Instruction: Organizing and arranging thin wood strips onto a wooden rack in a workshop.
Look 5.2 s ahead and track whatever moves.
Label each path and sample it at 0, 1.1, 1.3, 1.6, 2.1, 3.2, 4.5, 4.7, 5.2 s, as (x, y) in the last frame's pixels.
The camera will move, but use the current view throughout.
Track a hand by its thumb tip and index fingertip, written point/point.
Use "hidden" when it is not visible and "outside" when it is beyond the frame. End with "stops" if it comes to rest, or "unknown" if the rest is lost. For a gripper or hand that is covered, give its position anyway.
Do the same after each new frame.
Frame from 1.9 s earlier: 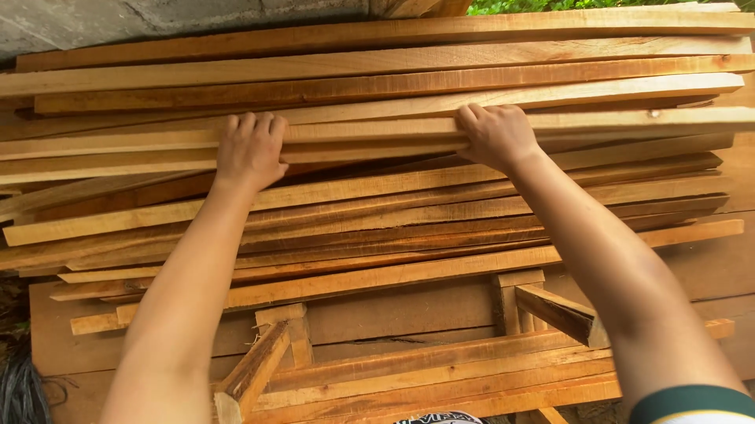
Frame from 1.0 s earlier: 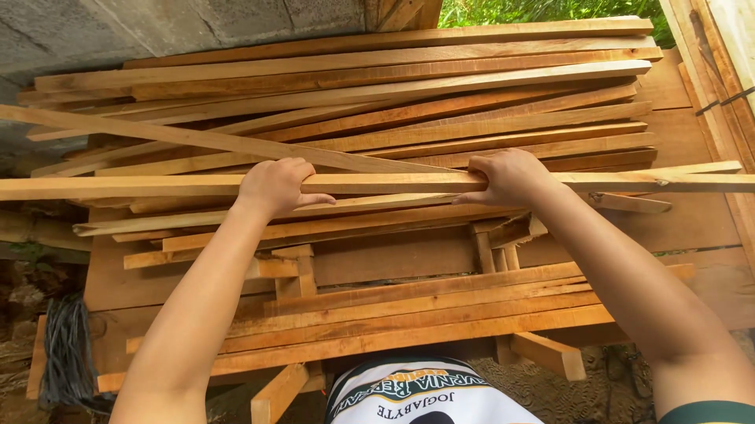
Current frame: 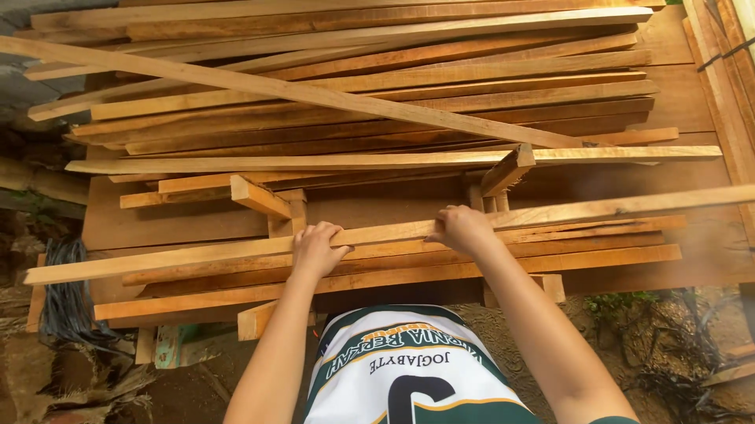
pale wood strip: (389, 233) (395, 258) (396, 257) (396, 258) (395, 261) (400, 265) (394, 268) stops
pale yellowish wood strip: (395, 159) (395, 159) (395, 159) (395, 159) (395, 159) (395, 159) (384, 129) (386, 156) (387, 245)
left hand: (346, 252)/(340, 231) (359, 282)/(346, 256) (360, 279)/(347, 254) (360, 282)/(346, 261) (358, 285)/(351, 258) (388, 278)/(375, 260) (352, 134)/(341, 120) (352, 160)/(341, 152) (364, 258)/(355, 240)
right hand: (428, 242)/(442, 227) (425, 264)/(434, 248) (424, 262)/(435, 247) (428, 269)/(437, 250) (417, 264)/(421, 251) (390, 237)/(398, 228) (416, 129)/(420, 116) (415, 150)/(419, 143) (407, 240)/(408, 232)

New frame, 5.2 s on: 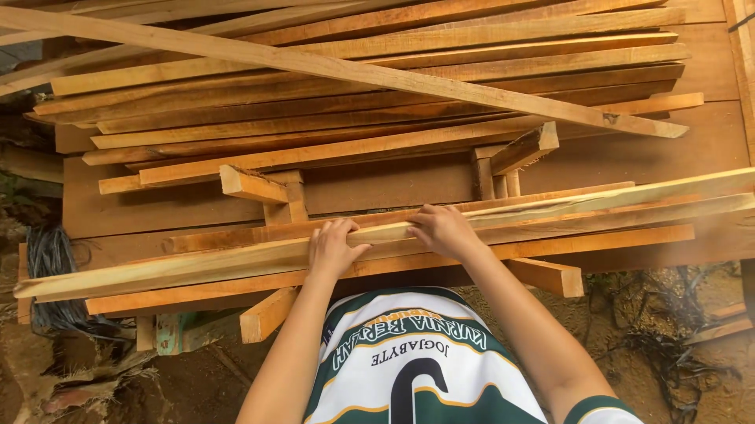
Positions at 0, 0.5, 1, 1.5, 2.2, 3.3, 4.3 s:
left hand: (366, 250)/(357, 231) (367, 247)/(356, 234) (381, 273)/(356, 232) (376, 264)/(358, 235) (375, 266)/(357, 235) (371, 286)/(357, 235) (373, 133)/(350, 94)
right hand: (412, 232)/(412, 222) (406, 234)/(407, 226) (404, 246)/(407, 224) (399, 244)/(410, 227) (401, 245)/(404, 234) (380, 225)/(403, 223) (414, 93)/(412, 70)

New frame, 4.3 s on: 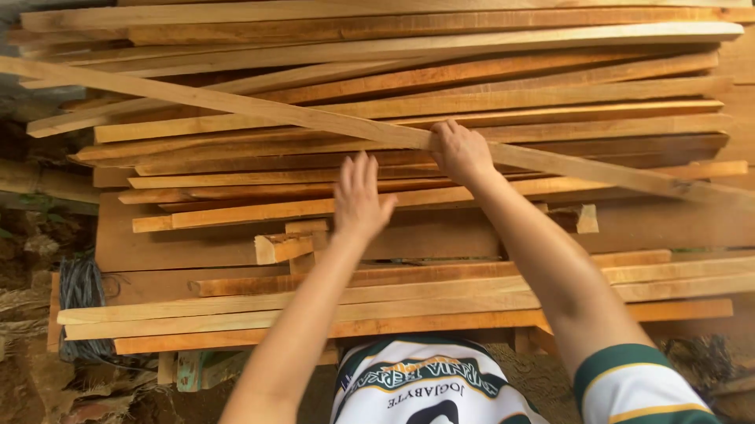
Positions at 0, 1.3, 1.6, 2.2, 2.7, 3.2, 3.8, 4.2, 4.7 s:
long pale wood strip with a dark knot: (377, 132) (406, 293) (403, 278) (401, 290) (404, 283) (398, 285) (398, 294) (398, 285) (400, 284)
left hand: (393, 197)/(373, 158) (389, 297)/(376, 288) (381, 286)/(366, 265) (380, 306)/(362, 281) (383, 303)/(369, 273) (382, 303)/(370, 276) (386, 308)/(370, 280) (385, 307)/(370, 275) (385, 301)/(370, 276)
right hand: (437, 153)/(437, 129) (450, 285)/(467, 284) (438, 279)/(453, 264) (437, 290)/(445, 277) (429, 288)/(439, 274) (423, 292)/(431, 273) (423, 305)/(430, 284) (420, 294)/(427, 274) (419, 293)/(427, 273)

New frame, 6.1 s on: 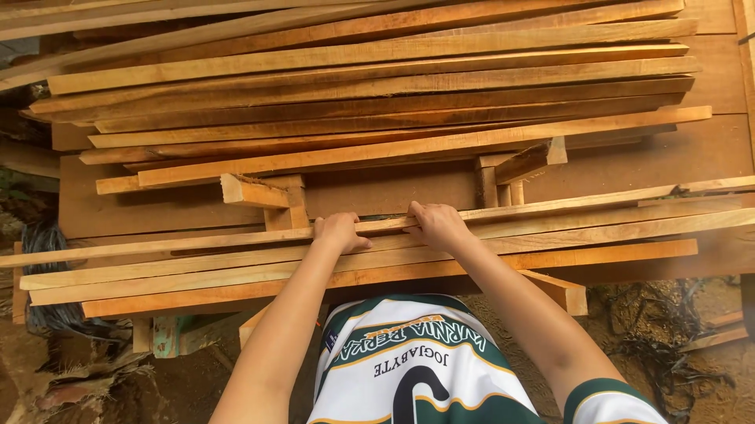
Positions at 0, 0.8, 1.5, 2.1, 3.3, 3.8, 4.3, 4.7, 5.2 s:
left hand: (369, 245)/(358, 226) (373, 247)/(358, 219) (367, 287)/(372, 231) (369, 285)/(370, 230) (356, 279)/(358, 248) (350, 268)/(351, 251) (375, 289)/(347, 261) (385, 258)/(356, 225) (372, 232)/(361, 228)
right hand: (413, 231)/(420, 217) (394, 217)/(400, 217) (372, 218)/(408, 227) (391, 241)/(404, 209) (417, 268)/(416, 238) (418, 281)/(418, 248) (408, 275)/(424, 230) (407, 245)/(424, 220) (390, 226)/(425, 217)

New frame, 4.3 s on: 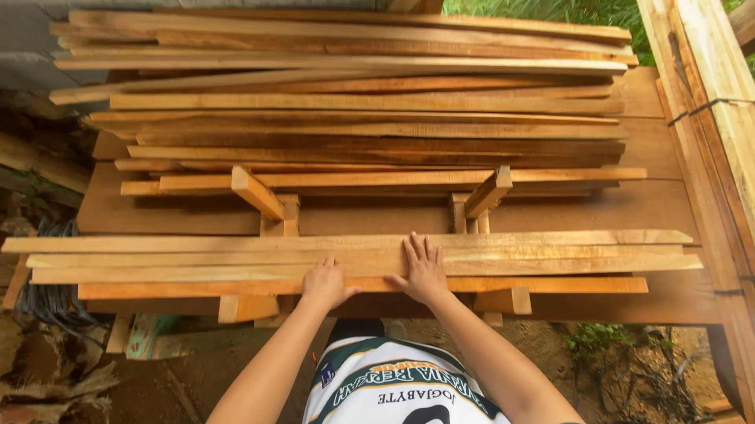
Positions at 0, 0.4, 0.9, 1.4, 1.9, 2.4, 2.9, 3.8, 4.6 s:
orange-brown saw-marked wood strip: (395, 46) (395, 46) (395, 46) (395, 46) (390, 53) (383, 58) (379, 83) (390, 119) (390, 119)
long cream wood strip: (348, 64) (348, 64) (348, 64) (348, 64) (348, 64) (348, 64) (348, 64) (374, 61) (369, 66)
bunch of pale wood strips: (295, 78) (295, 78) (295, 78) (295, 78) (295, 78) (295, 78) (295, 78) (356, 76) (364, 79)
left hand: (357, 292)/(335, 267) (370, 265)/(347, 236) (361, 246)/(352, 244) (370, 98)/(364, 99) (322, 55)/(313, 26) (322, 63)/(317, 45) (322, 86)/(320, 74) (333, 77)/(322, 50) (328, 82)/(323, 66)
right hand: (388, 278)/(405, 240) (390, 253)/(406, 235) (376, 235)/(408, 235) (385, 93)/(391, 81) (406, 56)/(417, 26) (412, 63)/(423, 44) (433, 76)/(436, 57) (412, 79)/(417, 49) (408, 74)/(422, 61)

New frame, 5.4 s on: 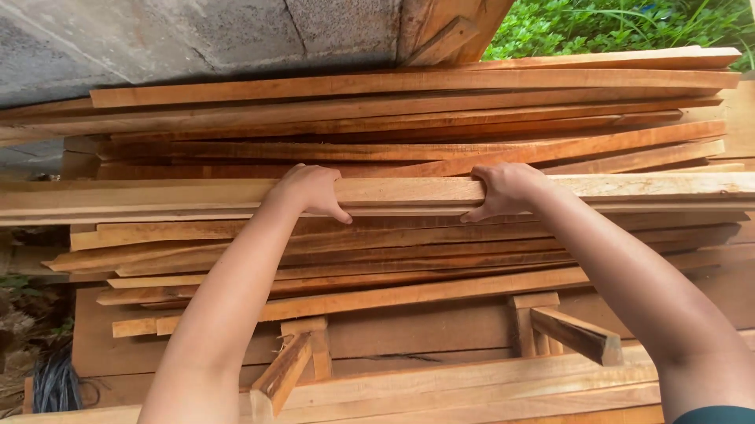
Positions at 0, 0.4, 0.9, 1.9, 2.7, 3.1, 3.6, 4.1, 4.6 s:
long cream wood strip: (395, 190) (408, 226) (420, 276) (415, 299) (420, 417) (410, 420) outside outside outside
bunch of pale wood strips: (389, 208) (401, 243) (402, 287) stops
left hand: (352, 224)/(334, 187) (355, 269)/(338, 221) (352, 279)/(350, 274) (370, 317)/(369, 292) outside/(380, 416) outside/(378, 413) outside outside outside/(376, 419)
right hand: (468, 222)/(478, 186) (489, 263)/(503, 213) (490, 272)/(501, 268) (463, 308)/(462, 283) (460, 420)/(465, 409) outside/(453, 416) outside outside outside

